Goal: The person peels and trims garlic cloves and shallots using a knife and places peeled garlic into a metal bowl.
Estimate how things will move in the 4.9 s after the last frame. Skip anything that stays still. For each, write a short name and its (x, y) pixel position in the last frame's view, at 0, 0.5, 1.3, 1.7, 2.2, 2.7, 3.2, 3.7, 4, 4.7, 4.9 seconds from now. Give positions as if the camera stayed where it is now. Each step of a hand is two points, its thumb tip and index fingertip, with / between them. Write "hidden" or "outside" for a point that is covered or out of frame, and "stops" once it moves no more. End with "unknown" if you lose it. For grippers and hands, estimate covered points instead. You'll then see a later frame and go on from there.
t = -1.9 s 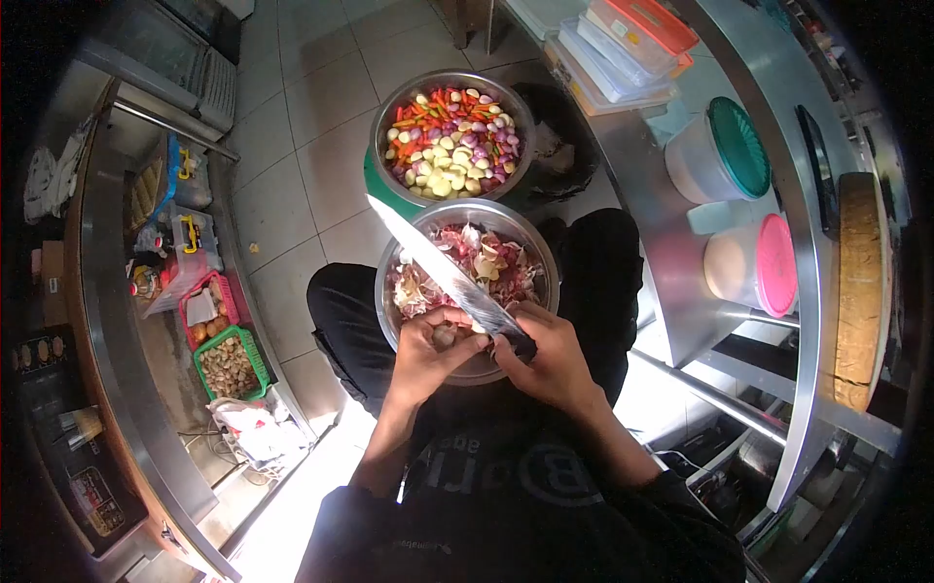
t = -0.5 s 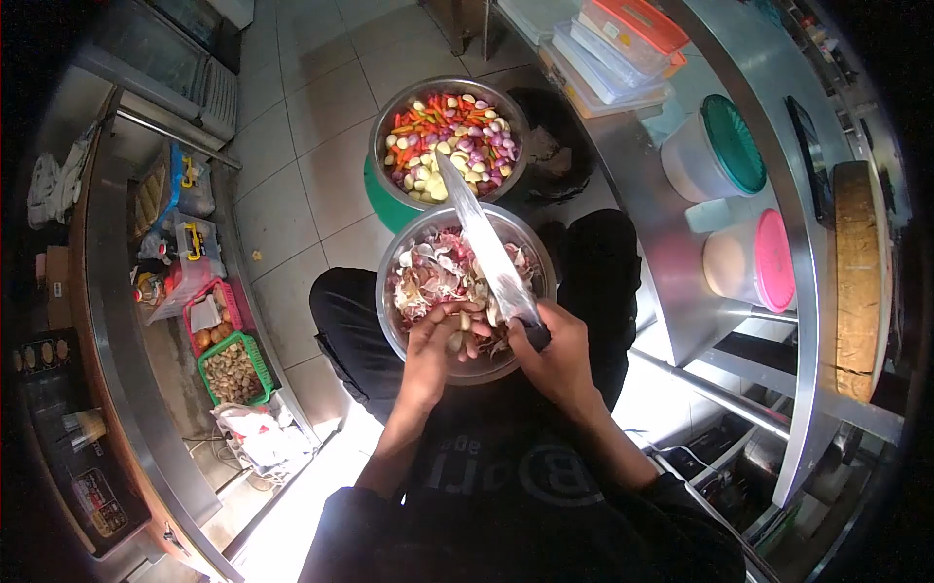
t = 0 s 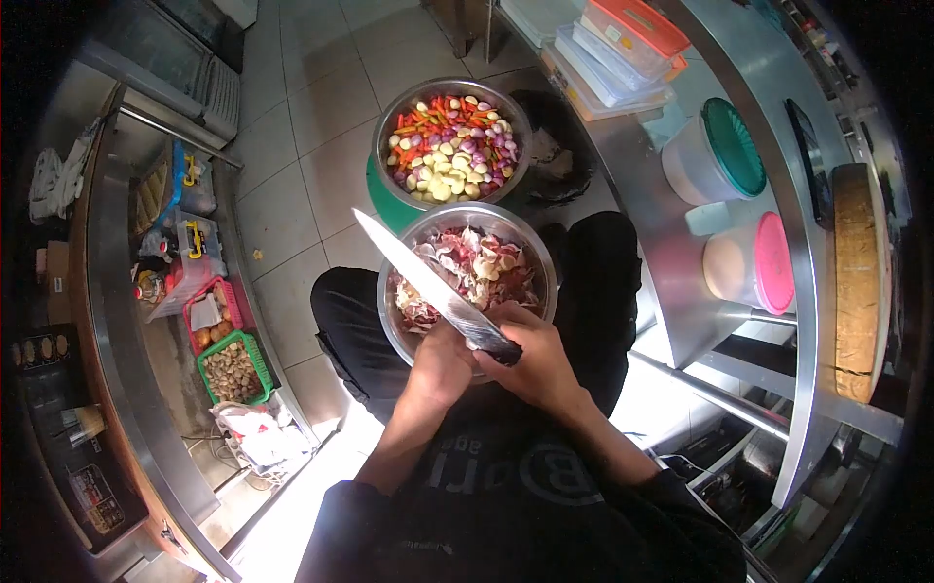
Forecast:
large kitchen knife with black handle: (441, 291) (485, 254) (478, 260) (452, 272) (450, 274) (451, 268) (465, 261) (534, 241) (494, 258) (493, 253) (506, 249)
garlic clove: (468, 330) (479, 321) (482, 323) (479, 323) (484, 327) (484, 329) (483, 324) (479, 343) (474, 324) (484, 329) (487, 333)
left hand: (452, 311)/(477, 300) (460, 318)/(477, 309) (485, 332)/(482, 311) (483, 332)/(478, 321) (486, 338)/(481, 328) (482, 337)/(478, 326) (482, 322)/(483, 317) (467, 340)/(479, 316) (461, 335)/(464, 310) (472, 343)/(477, 322) (473, 341)/(478, 318)
right hand: (478, 355)/(483, 332) (491, 336)/(503, 314) (509, 334)/(512, 318) (503, 342)/(504, 319) (498, 339)/(500, 318) (499, 339)/(501, 319) (498, 339)/(503, 315) (514, 331)/(516, 314) (514, 321)/(522, 312) (494, 345)/(500, 325) (496, 342)/(504, 323)

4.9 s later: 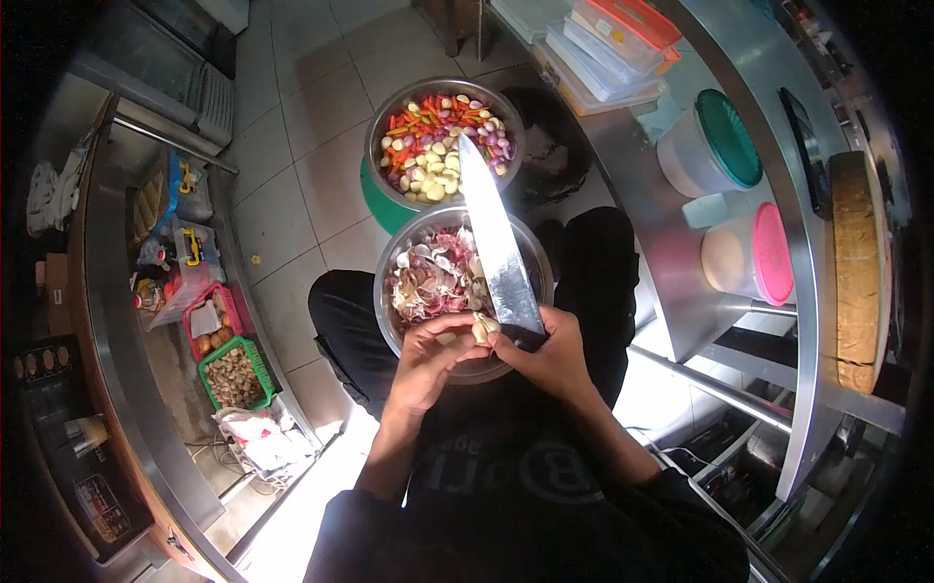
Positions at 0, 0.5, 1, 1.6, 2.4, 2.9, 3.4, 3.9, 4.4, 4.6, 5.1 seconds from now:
large kitchen knife with black handle: (501, 248) (505, 243) (492, 250) (487, 250) (497, 246) (537, 231) (535, 236) (561, 240) (552, 243) (545, 246) (541, 247)
garlic clove: (483, 332) (480, 326) (481, 327) (481, 334) (476, 326) (455, 322) (419, 221) hidden hidden hidden hidden
left hand: (469, 342)/(474, 318) (465, 326)/(475, 310) (475, 330)/(477, 315) (472, 338)/(479, 330) (467, 326)/(470, 311) (435, 309)/(463, 303) (410, 206)/(430, 199) (442, 253)/(446, 250) (443, 317)/(446, 293) (451, 319)/(452, 288) (458, 347)/(457, 328)
right hand: (492, 342)/(500, 322) (495, 338)/(504, 320) (491, 339)/(500, 318) (494, 337)/(496, 330) (500, 330)/(505, 318) (519, 310)/(525, 299) (527, 310)/(529, 302) (553, 308)/(553, 301) (548, 306)/(549, 302) (545, 309)/(544, 302) (542, 308)/(539, 303)

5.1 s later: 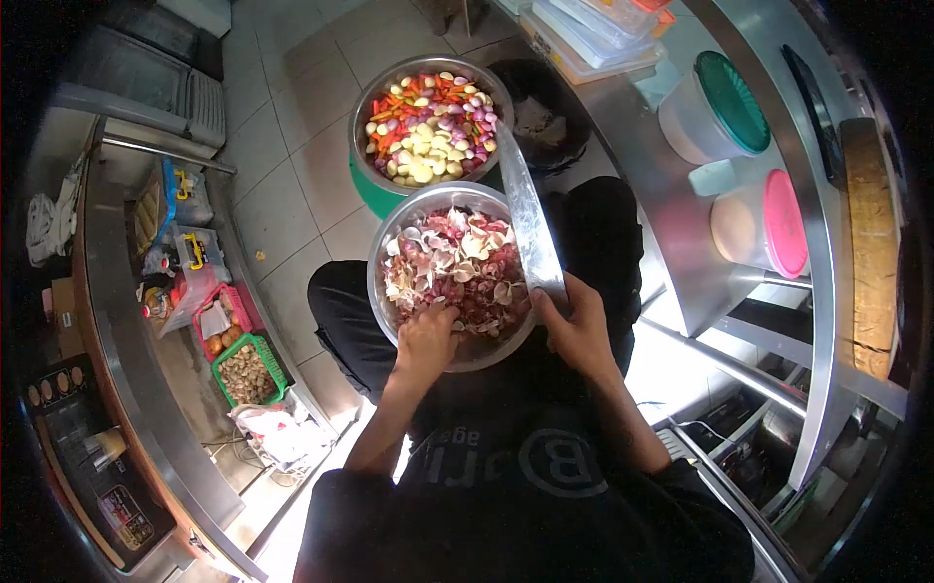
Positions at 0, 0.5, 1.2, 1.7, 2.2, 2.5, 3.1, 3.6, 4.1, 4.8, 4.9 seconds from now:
large kitchen knife with black handle: (533, 226) (528, 229) (515, 229) (516, 231) (514, 229) (512, 230) (481, 251) (478, 241) (439, 262) (440, 252) (445, 248)
plump garlic clove: hidden hidden (446, 307) hidden hidden hidden (467, 316) (482, 309) (471, 307) (478, 317) (483, 317)
left hand: (457, 332)/(454, 314) (447, 324)/(450, 307) (450, 313)/(447, 292) (455, 317)/(449, 305) (449, 326)/(448, 318) (452, 326)/(452, 314) (470, 319)/(473, 298) (479, 323)/(483, 304) (470, 318)/(468, 303) (482, 322)/(477, 314) (484, 322)/(481, 313)
right hand: (537, 291)/(535, 285) (535, 295)/(532, 287) (528, 301)/(525, 291) (527, 303)/(524, 292) (527, 302)/(526, 291) (526, 302)/(524, 291) (497, 326)/(501, 304) (499, 323)/(506, 299) (498, 333)/(495, 307) (495, 331)/(499, 302) (496, 328)/(502, 301)

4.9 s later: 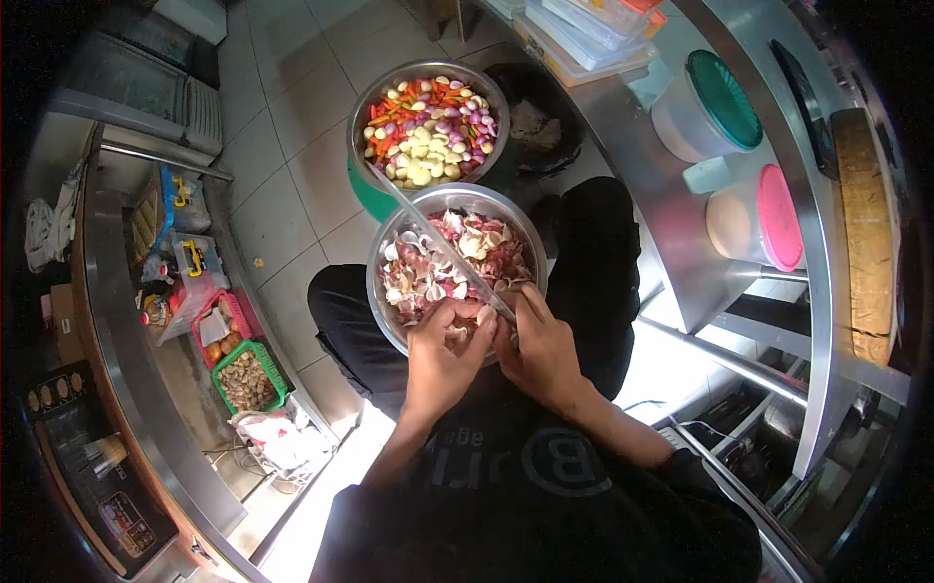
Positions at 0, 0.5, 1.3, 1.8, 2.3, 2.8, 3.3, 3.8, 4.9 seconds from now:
large kitchen knife with black handle: (445, 248) (463, 244) (547, 214) (457, 249) (470, 237) (516, 216) (442, 259) (437, 259) (464, 243)
plump garlic clove: (485, 315) (481, 317) (464, 313) (468, 308) (474, 310) (473, 311) (466, 308) (472, 309) (474, 309)
left hand: (486, 319)/(482, 311) (479, 308)/(483, 301) (467, 333)/(469, 298) (461, 320)/(456, 295) (468, 323)/(468, 299) (468, 328)/(469, 302) (468, 324)/(461, 300) (472, 324)/(465, 308) (482, 319)/(477, 295)
right hand: (498, 326)/(502, 299) (498, 323)/(506, 296) (530, 292)/(536, 273) (489, 322)/(499, 300) (493, 316)/(503, 300) (508, 305)/(517, 289) (494, 324)/(499, 301) (493, 326)/(497, 306) (493, 313)/(502, 297)

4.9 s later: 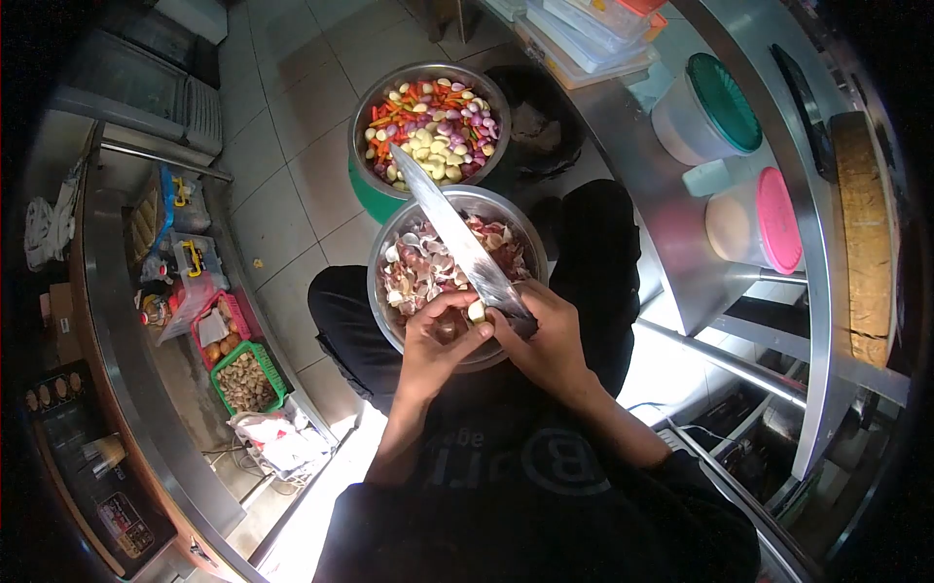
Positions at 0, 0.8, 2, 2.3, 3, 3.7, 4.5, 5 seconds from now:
large kitchen knife with black handle: (466, 245) (454, 256) (485, 233) (472, 241) (473, 238) (493, 238) (475, 219) (487, 212)
plump garlic clove: (476, 310) (467, 304) (456, 305) (462, 299) (461, 302) hidden hidden hidden
left hand: (483, 320)/(479, 297) (467, 316)/(460, 295) (436, 303)/(455, 296) (448, 308)/(456, 291) (445, 307)/(460, 290) (430, 233)/(442, 218) (462, 302)/(481, 285) (472, 306)/(480, 295)
right hand: (494, 315)/(503, 299) (496, 319)/(504, 301) (510, 305)/(520, 290) (496, 313)/(506, 294) (503, 307)/(516, 293) (510, 314)/(520, 302) (487, 315)/(495, 294) (491, 306)/(495, 293)

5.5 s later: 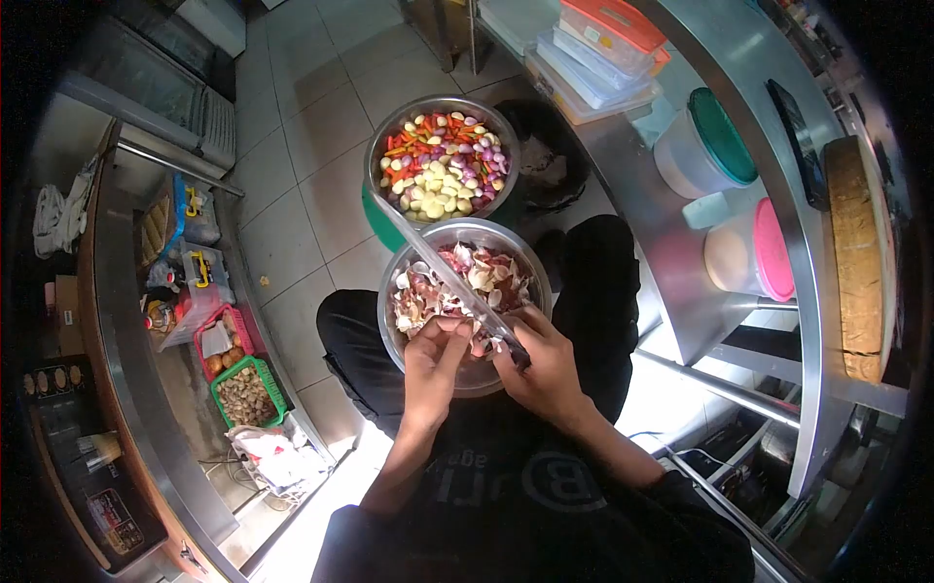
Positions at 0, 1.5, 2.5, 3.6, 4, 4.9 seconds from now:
large kitchen knife with black handle: (454, 281) (497, 253) (447, 279) (467, 270) (463, 276) (486, 260)
left hand: (464, 326)/(472, 329) (474, 353)/(473, 329) (470, 350)/(462, 332) (472, 345)/(468, 329) (478, 345)/(470, 332) (469, 339)/(473, 326)

